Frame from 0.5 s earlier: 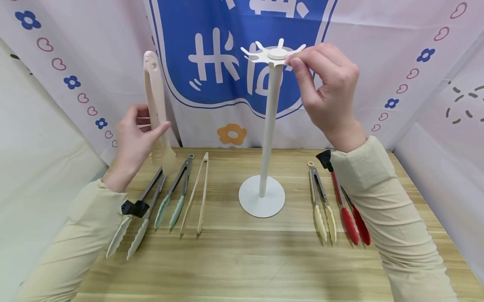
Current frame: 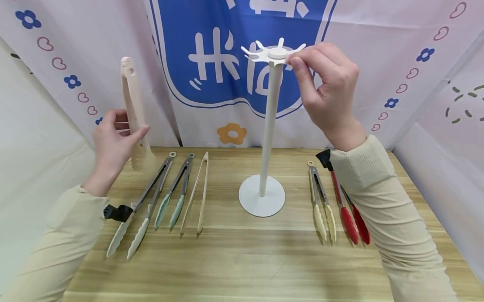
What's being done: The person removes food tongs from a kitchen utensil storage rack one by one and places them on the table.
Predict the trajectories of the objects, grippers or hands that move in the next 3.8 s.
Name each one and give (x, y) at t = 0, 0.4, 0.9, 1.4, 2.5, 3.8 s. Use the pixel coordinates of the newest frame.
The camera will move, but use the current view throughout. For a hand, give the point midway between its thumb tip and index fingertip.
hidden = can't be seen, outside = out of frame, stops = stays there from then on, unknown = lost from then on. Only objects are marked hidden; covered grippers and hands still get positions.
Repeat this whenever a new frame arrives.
beige plastic tongs: (135, 113) (123, 120) (116, 137) (111, 150) (111, 177) (128, 186)
left hand: (133, 120) (122, 126) (113, 134) (109, 142) (110, 174) (127, 186)

